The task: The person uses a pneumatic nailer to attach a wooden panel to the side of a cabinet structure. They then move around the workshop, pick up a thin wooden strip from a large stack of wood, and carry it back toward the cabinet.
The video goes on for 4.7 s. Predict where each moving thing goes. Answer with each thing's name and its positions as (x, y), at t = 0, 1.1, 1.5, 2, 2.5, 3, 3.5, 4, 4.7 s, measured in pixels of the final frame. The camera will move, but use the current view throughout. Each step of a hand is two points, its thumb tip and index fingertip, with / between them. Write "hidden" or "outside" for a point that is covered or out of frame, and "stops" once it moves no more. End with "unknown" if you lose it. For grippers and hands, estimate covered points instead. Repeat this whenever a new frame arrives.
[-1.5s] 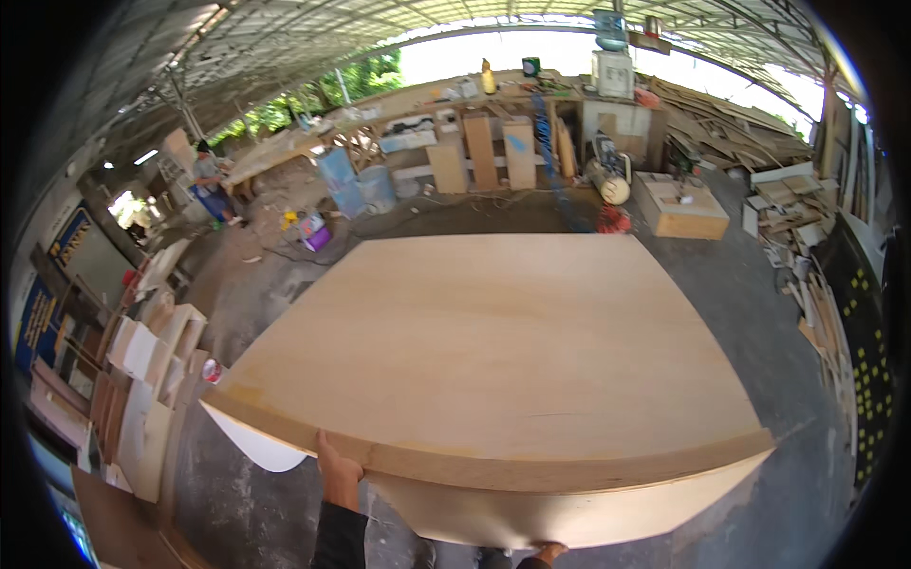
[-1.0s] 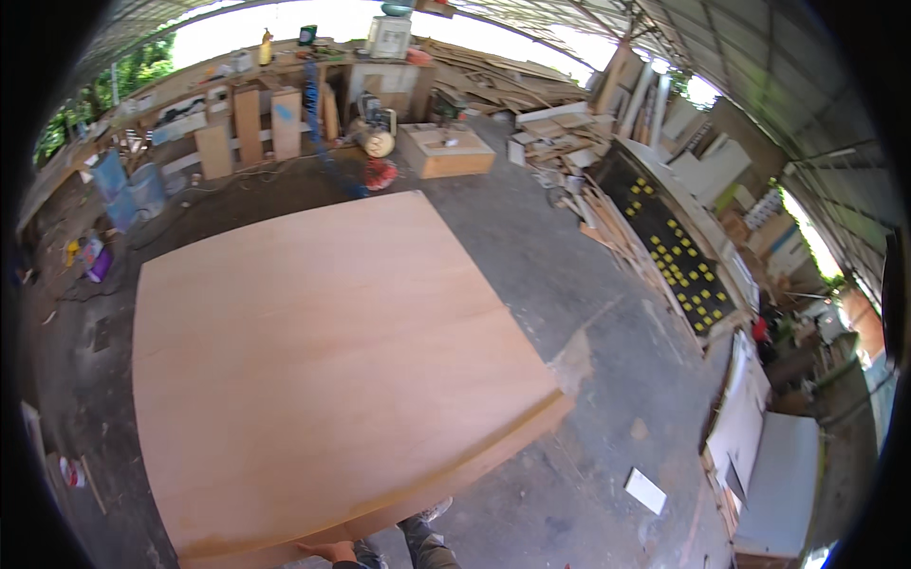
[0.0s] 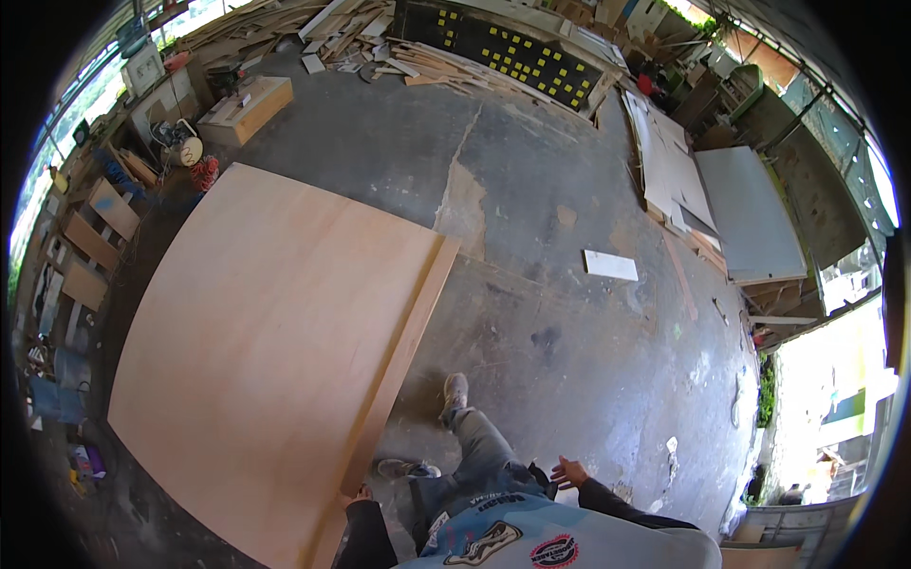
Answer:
left hand: (336, 486)/(345, 478) (436, 341)/(431, 348) (475, 209)/(472, 215) (482, 154)/(480, 158) (490, 163)/(485, 170) (470, 89)/(469, 93) (453, 66)/(453, 70) (414, 79)/(416, 82) (318, 57)/(319, 63)
right hand: (557, 455)/(550, 471) (551, 298)/(546, 304) (590, 251)/(587, 257) (557, 221)/(557, 226) (559, 121)/(557, 124) (541, 109)/(540, 111) (513, 88)/(514, 91) (446, 50)/(448, 53) (410, 47)/(413, 49)

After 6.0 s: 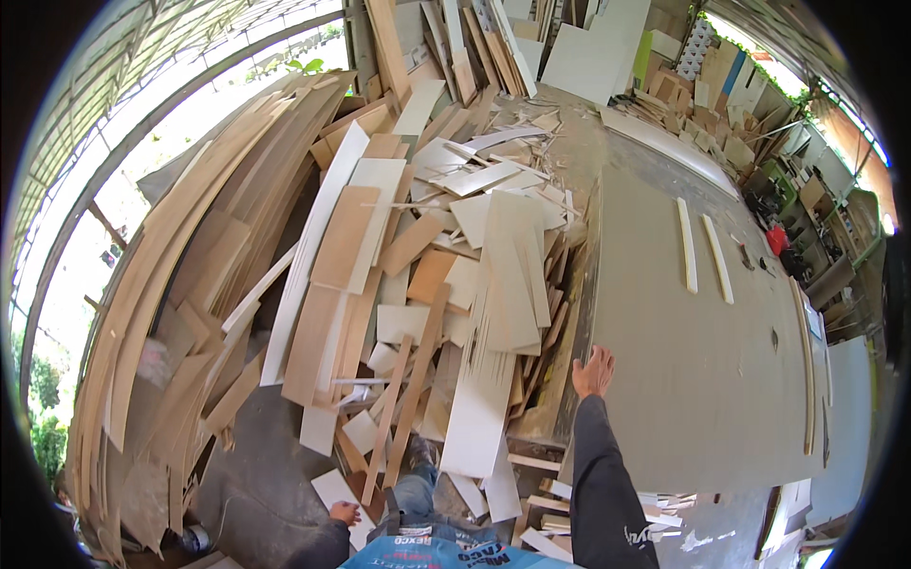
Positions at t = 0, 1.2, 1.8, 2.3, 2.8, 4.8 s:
left hand: (357, 504)/(358, 509) (429, 421)/(427, 418) (374, 488)/(371, 491) (458, 533)/(453, 532) outside (768, 509)/(763, 513)
right hand: (581, 363)/(595, 347) (585, 372)/(601, 357) (498, 513)/(497, 510) outside outside outside

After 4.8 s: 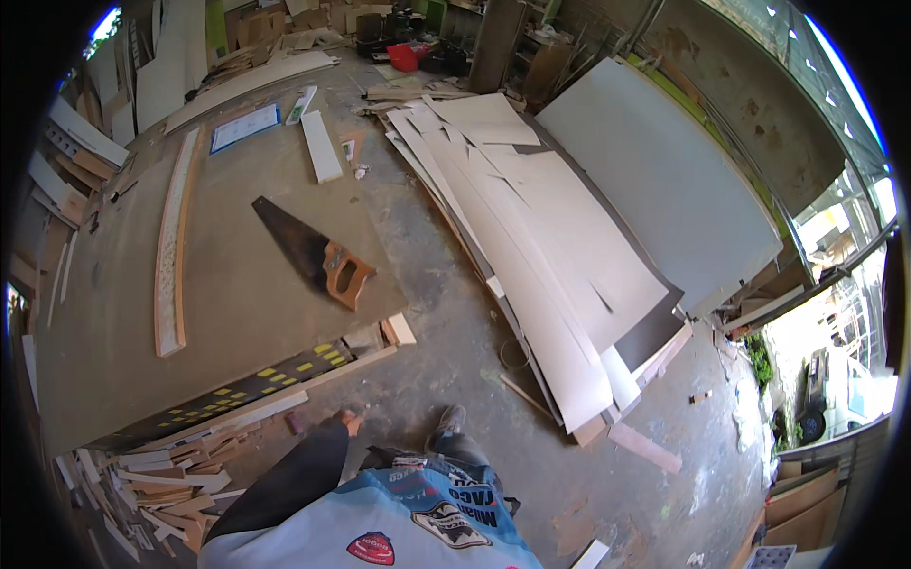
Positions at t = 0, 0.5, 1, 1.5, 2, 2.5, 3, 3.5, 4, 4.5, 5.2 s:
left hand: (363, 419)/(359, 429) (402, 395)/(397, 404) (411, 307)/(410, 318) (383, 186)/(387, 191) (364, 151)/(360, 155) (312, 114)/(310, 118) (305, 107)/(306, 110) (230, 103)/(230, 106) (206, 116)/(204, 120) (190, 129)/(193, 131) (127, 148)/(128, 148)
right hand: (485, 524)/(486, 524) (538, 243)/(542, 238) (515, 252)/(519, 257) (435, 120)/(436, 124) (394, 96)/(395, 98) (367, 86)/(369, 88) (291, 73)/(292, 74) (285, 76)/(286, 75) (232, 86)/(234, 86) (180, 103)/(181, 104) (176, 110)/(180, 109)

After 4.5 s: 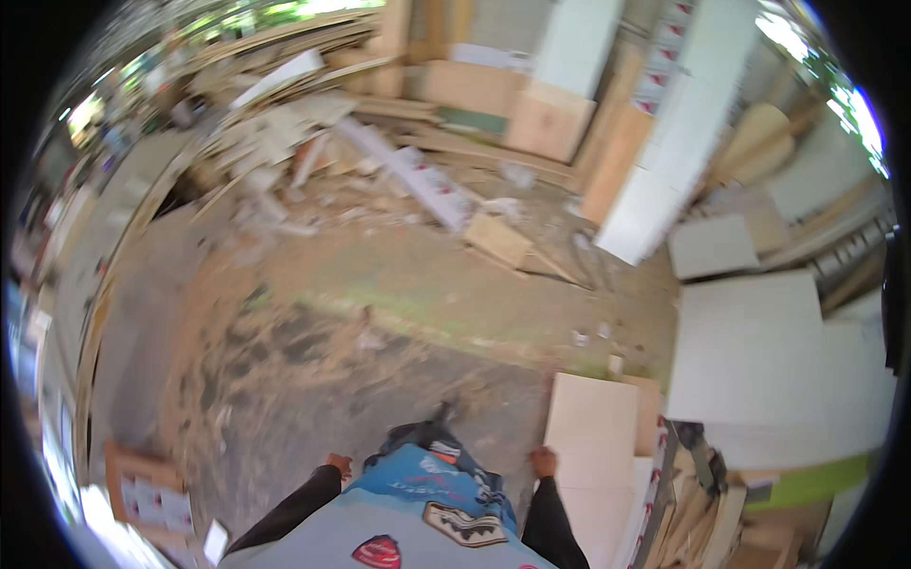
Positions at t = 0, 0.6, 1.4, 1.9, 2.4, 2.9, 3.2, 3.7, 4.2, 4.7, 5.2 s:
pale thin wooden strip: hidden hidden (817, 195) (817, 195) (817, 195) (817, 195) (814, 192) (813, 182) (815, 180) (821, 160) (820, 180)
left hand: (344, 464)/(343, 467) (505, 252)/(504, 257) (606, 225)/(602, 223) (728, 219)/(724, 222) (775, 226)/(772, 228) (793, 223)/(791, 218) (793, 219)/(792, 217) (795, 218)/(794, 214) (795, 218)/(795, 214) (795, 207)/(795, 206) (778, 231)/(777, 232)
right hand: (532, 447)/(528, 450) (553, 420)/(551, 430) (651, 339)/(649, 345) (684, 334)/(680, 339) (715, 328)/(711, 333) (741, 307)/(739, 313) (742, 301)/(739, 306) (743, 295)/(742, 300) (742, 291)/(740, 296) (745, 283)/(745, 288) (773, 226)/(774, 232)

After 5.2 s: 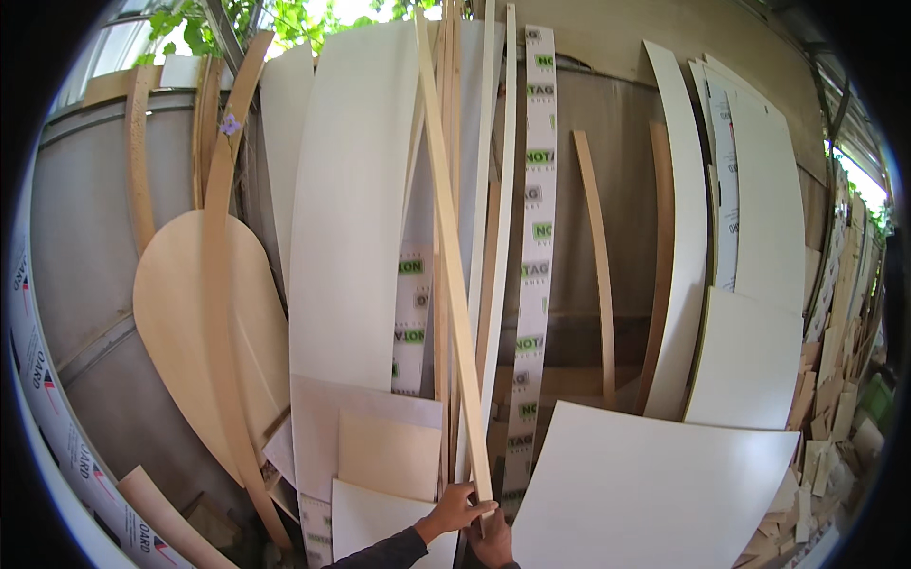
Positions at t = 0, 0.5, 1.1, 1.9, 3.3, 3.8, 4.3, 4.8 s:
pale thin wooden strip: (453, 277) (608, 320) (752, 302) (738, 307) (734, 337) (827, 471) hidden hidden
orange-brown thin wooden strip: (443, 320) (443, 320) (446, 287) (465, 334) (448, 267) (541, 327) hidden hidden
left hand: (493, 507)/(486, 496) (462, 370)/(451, 367) (458, 347)/(448, 339) (470, 376)/(467, 371) (437, 307)/(461, 320) (572, 149)/(597, 187) unknown
right hand: (476, 523)/(489, 517) outside outside outside outside outside unknown

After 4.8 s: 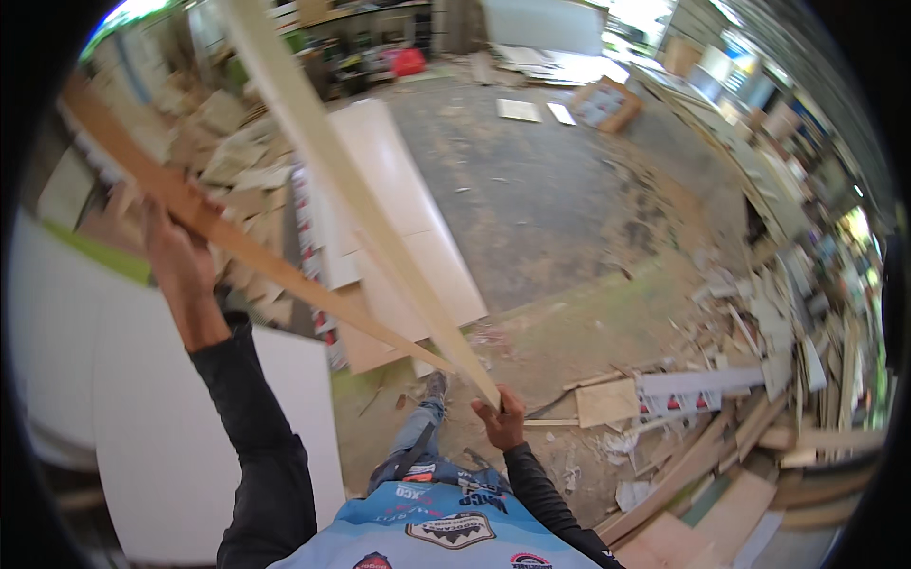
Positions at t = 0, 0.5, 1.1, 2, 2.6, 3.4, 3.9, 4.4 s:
pale thin wooden strip: (349, 192) (403, 127) (495, 70) (503, 14) (535, 8) (564, 26) (591, 29) (626, 46)
orange-brown thin wooden strip: (214, 228) (387, 117) (480, 63) (501, 11) (534, 3) (565, 21) (594, 25) (632, 43)
left hand: (143, 194)/(175, 175) (351, 87)/(373, 85) (472, 54)/(483, 59) (504, 9)/(502, 17) (537, 36)/(534, 36) (550, 36)/(548, 36) (571, 33)/(570, 33) (601, 43)/(600, 43)
right hand: (473, 400)/(484, 389) (550, 277)/(568, 258) (583, 190)/(591, 191) (576, 79)/(580, 79) (613, 14)/(611, 11) (596, 5)/(596, 3) (606, 6)/(608, 4) (631, 17)/(632, 16)

